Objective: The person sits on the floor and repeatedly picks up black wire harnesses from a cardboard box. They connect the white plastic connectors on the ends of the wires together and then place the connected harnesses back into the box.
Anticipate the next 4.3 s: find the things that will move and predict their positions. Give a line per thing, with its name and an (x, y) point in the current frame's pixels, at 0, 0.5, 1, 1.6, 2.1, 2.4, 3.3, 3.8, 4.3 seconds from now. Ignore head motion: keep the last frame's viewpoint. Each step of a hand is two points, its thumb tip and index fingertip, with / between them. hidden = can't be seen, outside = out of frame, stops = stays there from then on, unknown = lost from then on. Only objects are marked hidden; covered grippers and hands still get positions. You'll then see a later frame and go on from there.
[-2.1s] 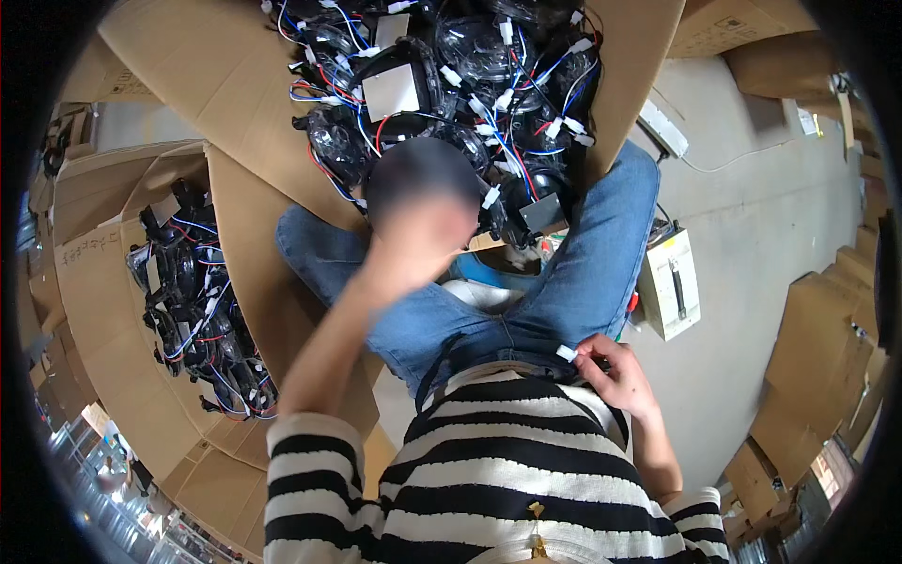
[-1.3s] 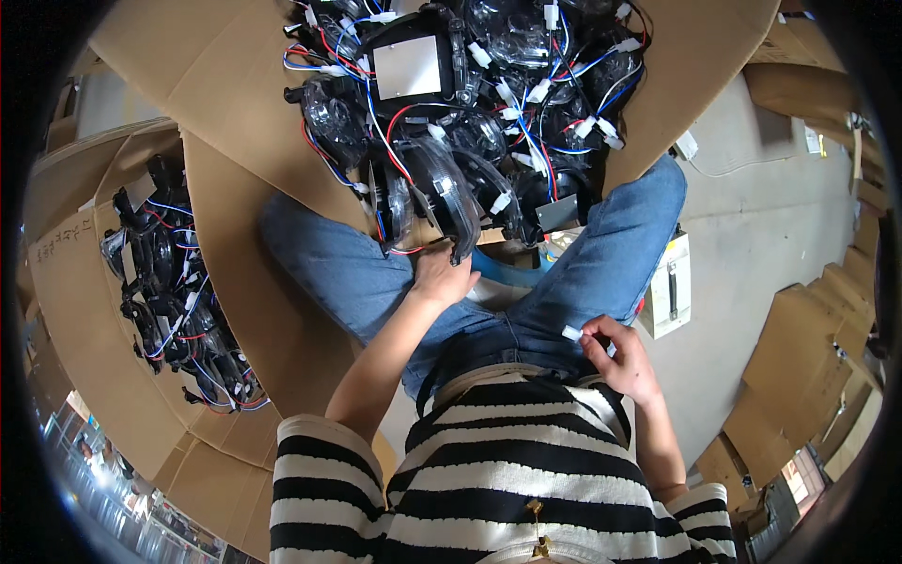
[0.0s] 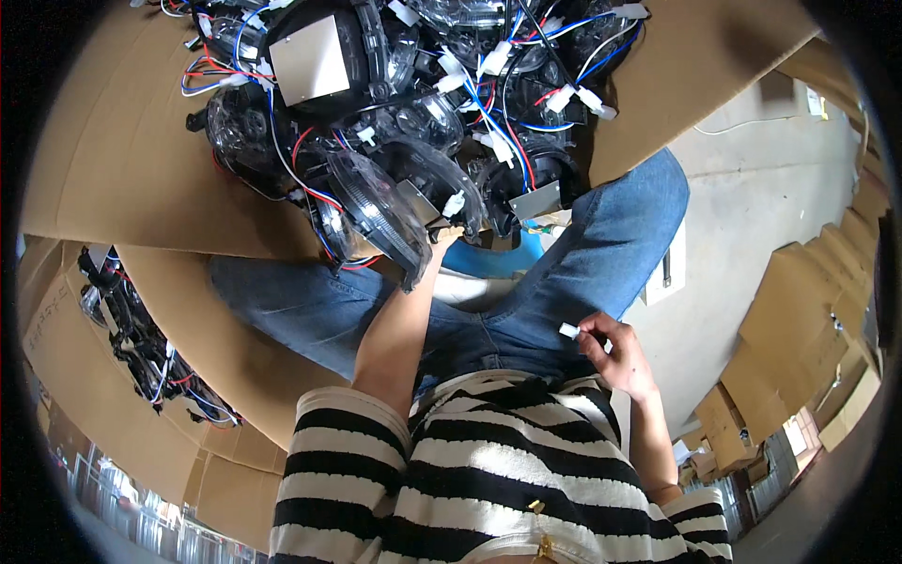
test lead with white plug: (571, 331) (566, 321) (554, 314) (551, 299) (549, 286) (561, 289) (603, 337) (579, 388) (547, 467)
black lamp with wire harness: hidden hidden hidden hidden hidden hidden (512, 328) (489, 326) (517, 325)
left hand: (444, 214)/(440, 201) (441, 248)/(440, 237) (448, 254)/(448, 247) (479, 243)/(484, 238) (491, 262)/(487, 266) (491, 277)/(481, 274) (496, 310)/(496, 314) (420, 398)/(470, 366) (518, 398)/(552, 375)
right hand: (583, 338)/(581, 333) (580, 331)/(575, 324) (565, 322)/(559, 325) (560, 306)/(557, 313) (554, 298)/(552, 295) (571, 302)/(565, 299) (609, 344)/(603, 348) (590, 395)/(586, 393) (566, 468)/(565, 464)

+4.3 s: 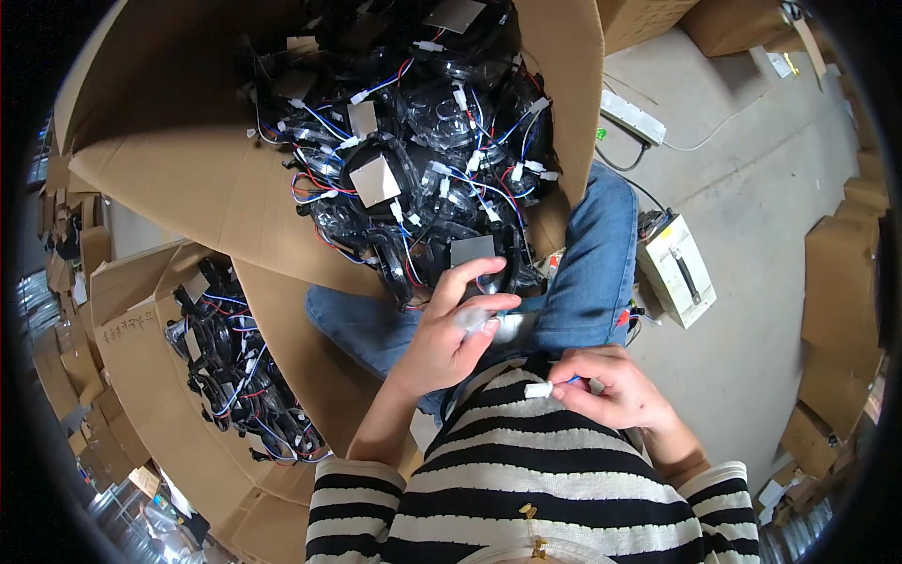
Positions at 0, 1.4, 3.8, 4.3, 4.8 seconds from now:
test lead with white plug: (540, 391) (572, 360) (715, 417) (548, 368) (546, 369)
black lamp with wire harness: (476, 259) (478, 300) hidden hidden hidden
black lamp with wire harness: (397, 268) (397, 268) (445, 280) (450, 274) (464, 305)
left hand: (495, 317)/(510, 294) (509, 399)/(522, 395) (424, 245)/(418, 246) (453, 303)/(464, 282) (487, 393)/(483, 397)
right hand: (558, 392)/(555, 386) (588, 363)/(588, 358) (792, 520)/(795, 530) (561, 367)/(558, 366) (566, 365)/(564, 360)

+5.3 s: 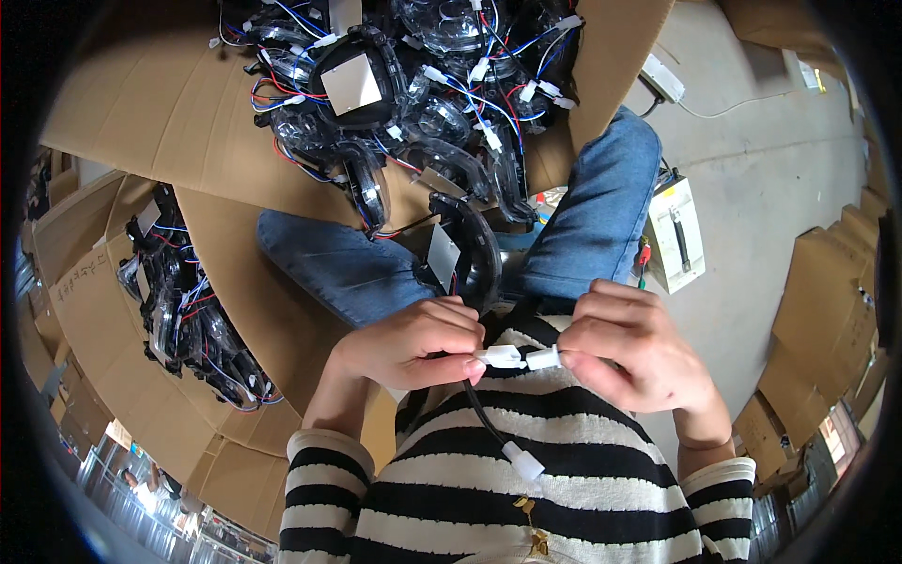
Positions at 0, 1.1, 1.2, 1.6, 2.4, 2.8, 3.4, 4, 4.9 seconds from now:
test lead with white plug: (544, 360) (603, 361) (595, 366) (582, 350) (576, 358) (549, 355) (570, 330) (523, 318) (556, 296)
black lamp with wire harness: (465, 254) (446, 227) (453, 231) (458, 246) (455, 244) (441, 247) (147, 346) (162, 264) hidden
large open cardboard box: (378, 92) (378, 92) (378, 92) (378, 92) (378, 92) (378, 92) (378, 92) (378, 92) (390, 74)
left hand: (480, 372)/(469, 375) (464, 337)/(475, 333) (465, 338)/(475, 336) (470, 344)/(480, 340) (459, 327)/(468, 320) (466, 335)/(473, 328) (103, 441)/(102, 435) (315, 128)/(297, 83) unknown
right hand: (566, 365)/(572, 352) (623, 357)/(621, 352) (618, 362)/(616, 357) (609, 351)/(615, 346) (604, 357)/(610, 353) (582, 352)/(586, 346) (592, 334)/(589, 325) (546, 324)/(544, 317) (575, 304)/(574, 302)

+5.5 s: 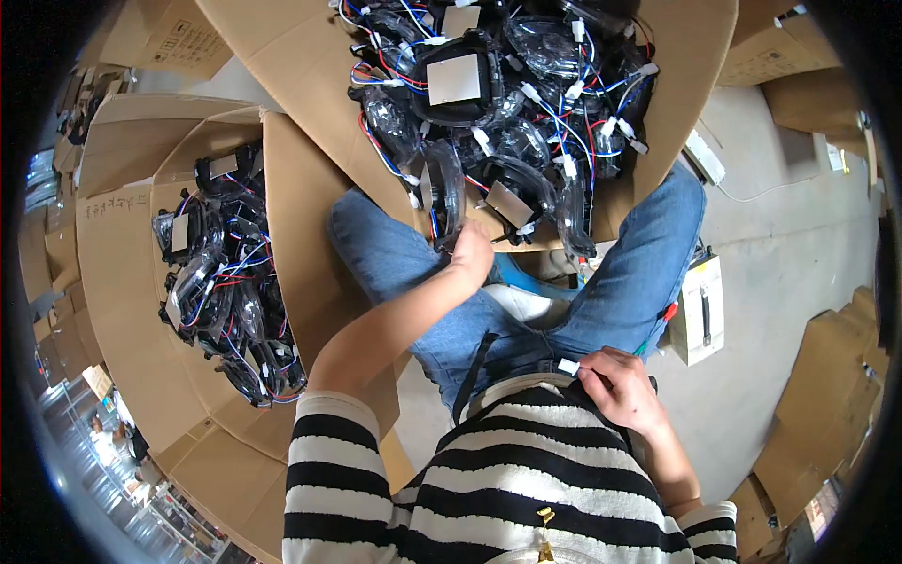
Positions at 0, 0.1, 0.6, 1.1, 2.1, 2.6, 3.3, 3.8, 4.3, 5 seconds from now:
test lead with white plug: (569, 367) (571, 370) (574, 363) (590, 362) (608, 345) (642, 387) (633, 371) (660, 366) (640, 366) (638, 315)
black lamp with wire harness: (444, 190) (437, 192) (493, 193) (580, 240) (600, 268) (599, 276) (610, 276) (438, 311) (242, 292) hidden
black lamp with wire harness: (574, 211) (574, 211) (574, 211) (574, 211) (574, 211) (574, 211) (574, 211) (574, 211) (574, 211) (549, 235)
left hand: (477, 250)/(473, 239) (463, 242)/(458, 231) (511, 239)/(514, 235) (535, 332)/(544, 326) (557, 344)/(576, 316) (551, 374)/(563, 368) (553, 384)/(561, 382) (215, 419)/(228, 396) (575, 222)/(558, 203) (617, 218)/(611, 219)
right hand: (584, 375)/(585, 371) (586, 378)/(587, 374) (592, 371)/(591, 366) (605, 365)/(607, 358) (623, 353)/(622, 352) (656, 384)/(658, 378) (647, 380)/(653, 373) (670, 369)/(673, 365) (653, 365)/(657, 362) (649, 319)/(648, 322)

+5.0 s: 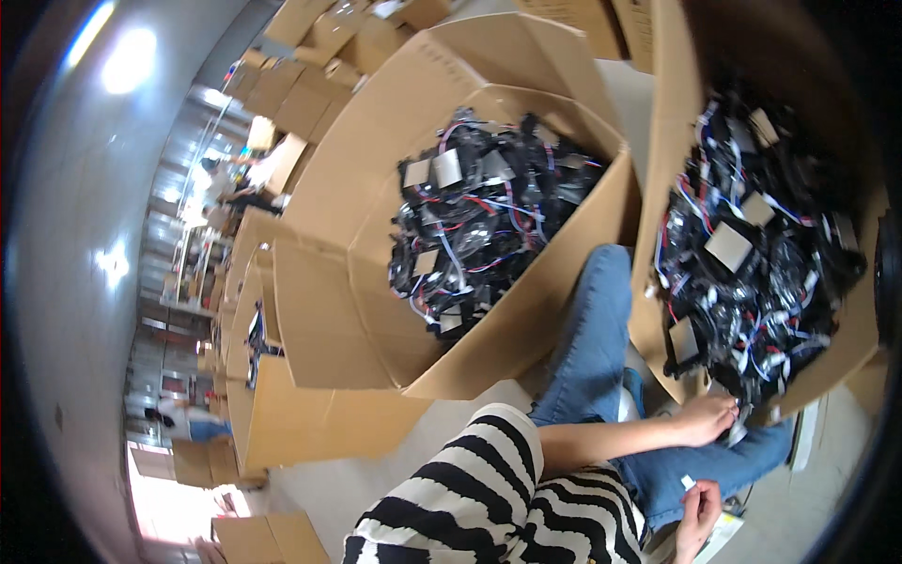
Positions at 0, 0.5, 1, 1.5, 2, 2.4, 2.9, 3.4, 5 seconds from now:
test lead with white plug: (689, 484) (685, 476) (700, 461) (700, 484) (694, 482) (684, 478) (719, 495) (698, 498) hidden
black lamp with wire harness: (693, 388) (647, 398) (643, 393) (644, 393) (691, 392) (685, 408) (687, 389) (692, 386) (671, 380)
left hand: (733, 414)/(728, 413) (728, 420)/(721, 428) (712, 430)/(705, 436) (692, 444)/(707, 435) (664, 455)/(669, 458) (659, 462)/(665, 465) (669, 435)/(675, 436) (665, 447)/(678, 444) (650, 418)/(655, 420)
right hand: (692, 492)/(690, 493) (690, 484)/(690, 480) (703, 473)/(702, 471) (699, 496)/(701, 491) (703, 491)/(708, 485) (688, 492)/(696, 489) (723, 503)/(727, 498) (704, 506)/(707, 501) unknown

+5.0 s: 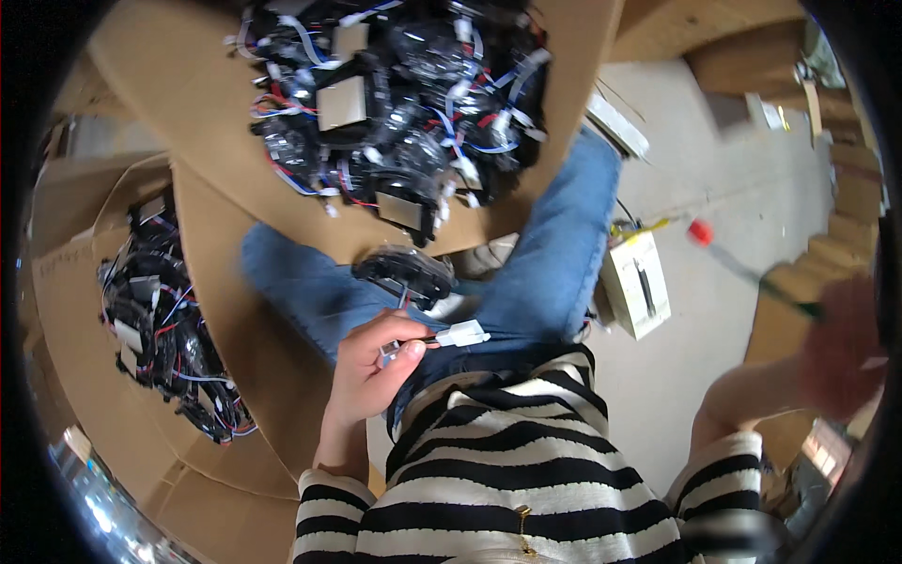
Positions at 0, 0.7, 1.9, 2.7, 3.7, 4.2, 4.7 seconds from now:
test lead with white plug: (782, 293) (519, 376) (500, 356) (497, 332) (502, 351) (552, 351) (582, 336)
black lamp with wire harness: (404, 275) (114, 343) hidden hidden hidden hidden hidden
black lamp with wire harness: (347, 103) (347, 103) (407, 276) (412, 269) (404, 272) (423, 284) (156, 395)
left hand: (417, 343)/(425, 337) (238, 197)/(249, 189) (412, 293)/(433, 290) (453, 333)/(475, 307) (447, 354)/(476, 296) (507, 358)/(521, 298) (153, 430)/(124, 400)
right hand: (855, 339)/(844, 340) (534, 377)/(525, 375) (516, 357)/(511, 349) (509, 333)/(513, 334) (526, 352)/(531, 350) (576, 349)/(578, 346) (592, 336)/(591, 336)

